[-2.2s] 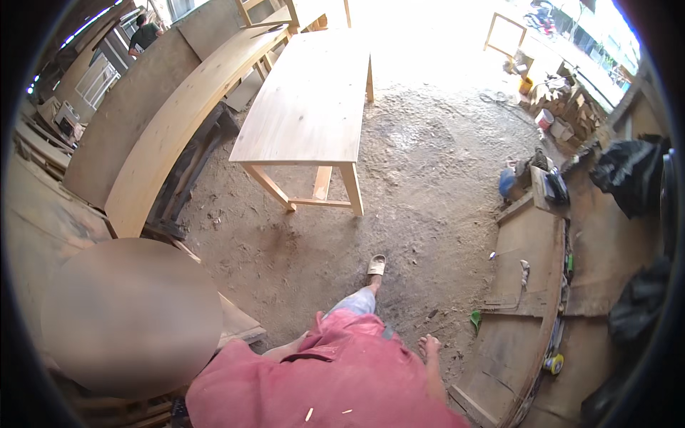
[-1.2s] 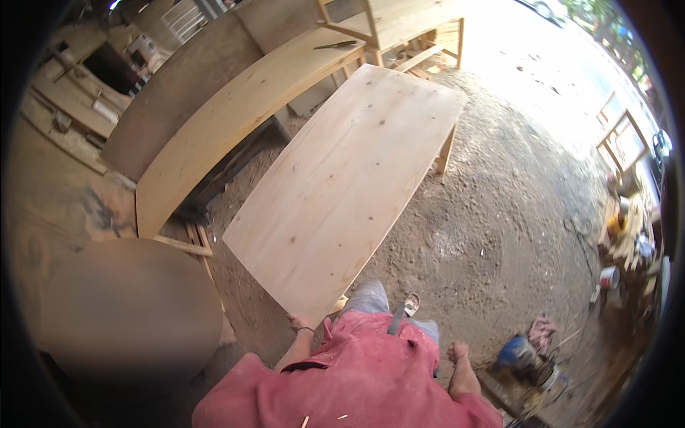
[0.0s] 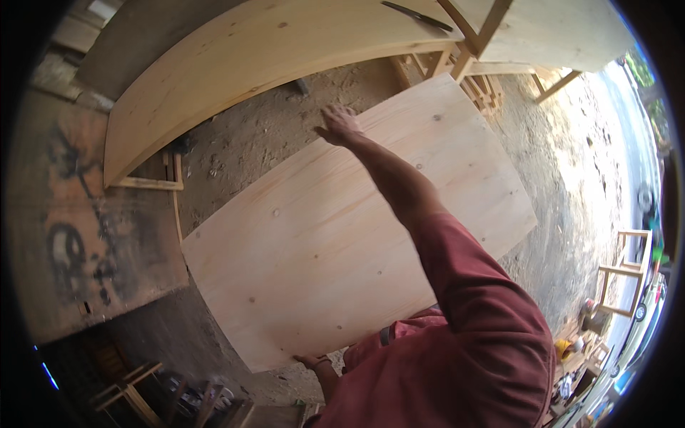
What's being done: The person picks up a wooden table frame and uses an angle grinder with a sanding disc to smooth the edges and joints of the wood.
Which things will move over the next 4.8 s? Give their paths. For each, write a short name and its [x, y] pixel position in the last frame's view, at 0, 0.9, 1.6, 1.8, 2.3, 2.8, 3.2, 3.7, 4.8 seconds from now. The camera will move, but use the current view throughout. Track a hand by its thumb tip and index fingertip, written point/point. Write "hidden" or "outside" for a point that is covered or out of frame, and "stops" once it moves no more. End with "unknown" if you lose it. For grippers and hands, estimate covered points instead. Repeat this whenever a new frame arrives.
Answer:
light wooden table: [353, 230] [352, 225] [385, 221] [417, 223] [487, 233] [550, 240] [576, 229] [586, 215] [588, 209]
left hand: [291, 352]/[294, 341] [302, 349]/[305, 337] [287, 323]/[294, 311] [301, 314]/[310, 303] [402, 293]/[412, 284] [523, 248]/[526, 244] [557, 222]/[557, 221] [581, 216]/[580, 215] [589, 200]/[586, 203]
right hand: [314, 128]/[322, 110] [354, 128]/[371, 119] [511, 171]/[519, 170] [562, 217]/[561, 222] [604, 292]/[600, 293] [618, 306]/[614, 308] [631, 291]/[630, 292] [637, 263]/[637, 262] [633, 246]/[634, 244]

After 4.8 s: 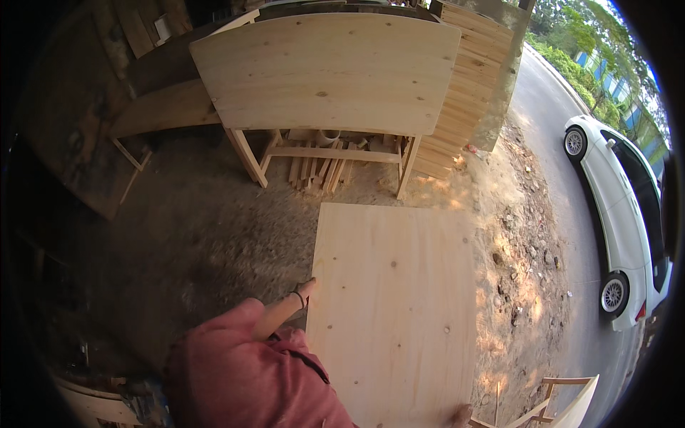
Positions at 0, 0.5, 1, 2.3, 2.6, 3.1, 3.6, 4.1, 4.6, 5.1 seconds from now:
light wooden table: [394, 321] [393, 324] [389, 343] [395, 295] [397, 296] [413, 300] stops
left hand: [318, 277]/[323, 283] [325, 274]/[323, 280] [326, 290]/[327, 294] [316, 267]/[315, 276] [318, 266]/[316, 276] [341, 267]/[335, 279] [345, 267]/[341, 277] [346, 266]/[339, 272] [342, 271]/[338, 276] [341, 268]/[336, 279]
right hand: [463, 400]/[474, 399] [399, 411]/[411, 418] outside [472, 342]/[475, 344] [470, 337]/[472, 342] [481, 348]/[482, 355] [481, 350]/[490, 359] stops

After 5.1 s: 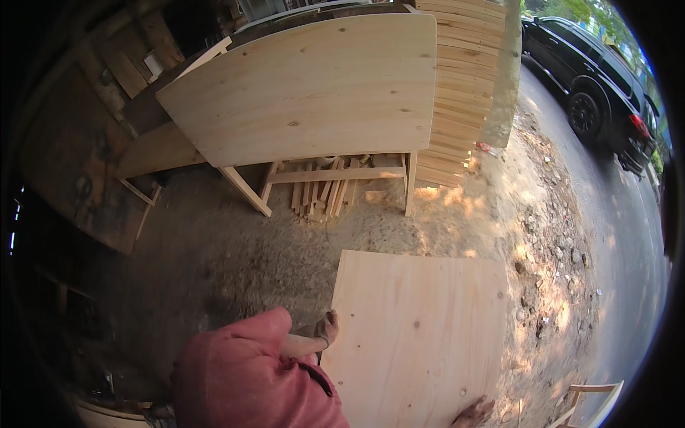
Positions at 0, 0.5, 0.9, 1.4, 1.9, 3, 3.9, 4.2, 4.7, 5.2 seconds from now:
light wooden table: [415, 342] [417, 343] [411, 350] [413, 351] [415, 347] [413, 342] [396, 395] [400, 415] outside outside
left hand: [334, 311]/[332, 320] [337, 311]/[334, 318] [336, 309]/[333, 316] [335, 308]/[331, 315] [340, 307]/[337, 313] [333, 306]/[332, 318] [327, 291]/[324, 281] [346, 291]/[348, 276] [344, 367]/[336, 351] [328, 411]/[312, 396]
right hand: [484, 396]/[493, 402] [483, 396]/[493, 402] [484, 396]/[494, 402] [485, 397]/[493, 402] [483, 396]/[492, 402] [484, 394]/[490, 400] [415, 404]/[436, 408] outside [196, 375]/[197, 372] [204, 425]/[206, 422]

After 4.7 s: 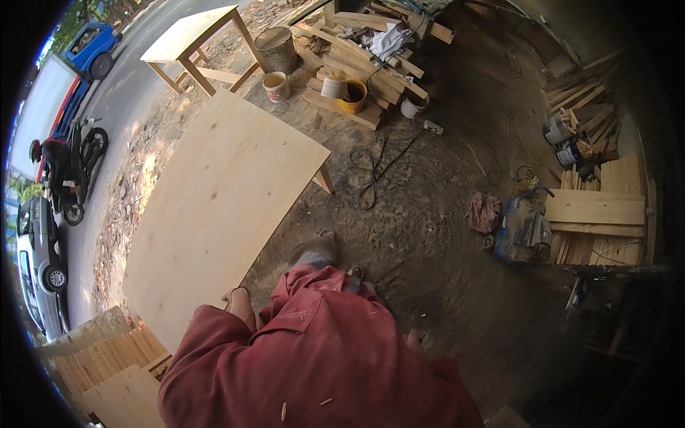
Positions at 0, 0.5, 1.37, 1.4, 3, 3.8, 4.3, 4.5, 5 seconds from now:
light wooden table: [219, 214] [219, 214] [219, 214] [219, 214] [227, 221] [186, 239] [155, 266] [141, 268] [139, 280]
angle grinder with sanding disc: outside outside outside outside [330, 7] [243, 22] [211, 65] [194, 91] [147, 118]
left hand: [223, 298]/[229, 310] [246, 268]/[265, 283] [329, 159]/[333, 161] [336, 152]/[340, 155] [305, 168]/[292, 167] [199, 239]/[185, 230] [141, 289]/[126, 283] [137, 290]/[122, 288] [141, 232]/[141, 227]
right hand: [418, 325]/[414, 327] [449, 253]/[446, 258] [421, 30]/[426, 27] [419, 24]/[425, 20] [328, 6]/[330, 16] [240, 34]/[240, 39] [212, 74]/[209, 77] [198, 99]/[195, 102] [151, 127]/[146, 132]

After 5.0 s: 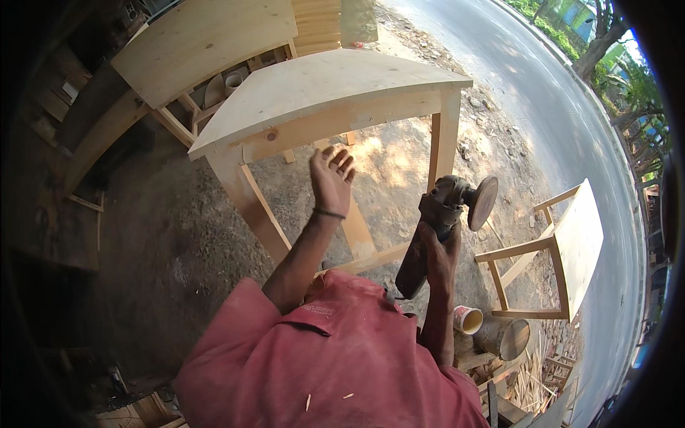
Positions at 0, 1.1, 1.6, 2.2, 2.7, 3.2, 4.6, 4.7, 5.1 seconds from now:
light wooden table: [326, 107] [326, 107] [326, 107] [308, 83] [327, 77] [333, 76] [336, 79] [340, 78] [342, 74]
angle grinder with sanding disc: [439, 225] [419, 202] [424, 222] [316, 132] [217, 124] [233, 112] [201, 125] [215, 120] [250, 109]
left hand: [320, 154]/[338, 150] [409, 278]/[402, 241] [260, 191]/[220, 189] [257, 148]/[221, 138] [229, 152]/[229, 138] [225, 155]/[234, 145] [227, 159]/[239, 150] stops
right hand: [426, 225]/[433, 209] [453, 202]/[419, 188] [442, 220]/[428, 193] [295, 155]/[335, 98] [197, 149]/[218, 90] [210, 141]/[238, 83] [191, 160]/[216, 96] [201, 154]/[232, 93] [219, 136]/[268, 80]

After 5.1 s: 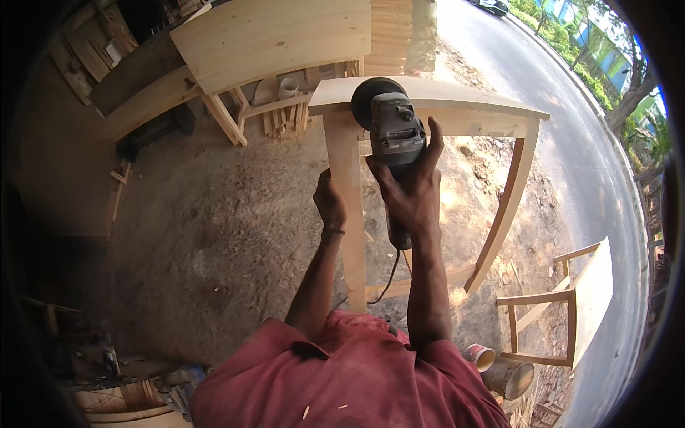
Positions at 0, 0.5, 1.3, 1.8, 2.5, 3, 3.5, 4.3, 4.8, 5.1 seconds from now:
light wooden table: [433, 112] [428, 115] [404, 109] [415, 110] [449, 102] [427, 101] [425, 97] [425, 102] [432, 100] [433, 99]
angle grinder with sanding disc: [394, 139] [343, 139] [463, 141] [498, 149] [438, 130] [515, 136] [539, 133] [506, 118] [549, 133] [550, 135]
left hand: [326, 173]/[334, 168] [328, 175]/[331, 169] [320, 177]/[328, 170] [319, 179]/[329, 173] [361, 181]/[315, 163] [351, 176]/[310, 159] [349, 171]/[308, 156] [352, 168]/[312, 156] [343, 170]/[306, 159] [342, 170]/[303, 158]
right hand: [369, 161]/[429, 119] [330, 179]/[383, 120] [446, 156]/[495, 129] [488, 148]/[525, 137] [425, 161]/[474, 122] [507, 143]/[539, 124] [535, 132]/[557, 126] [495, 129]/[524, 111] [546, 130]/[565, 124] [547, 131]/[564, 126]

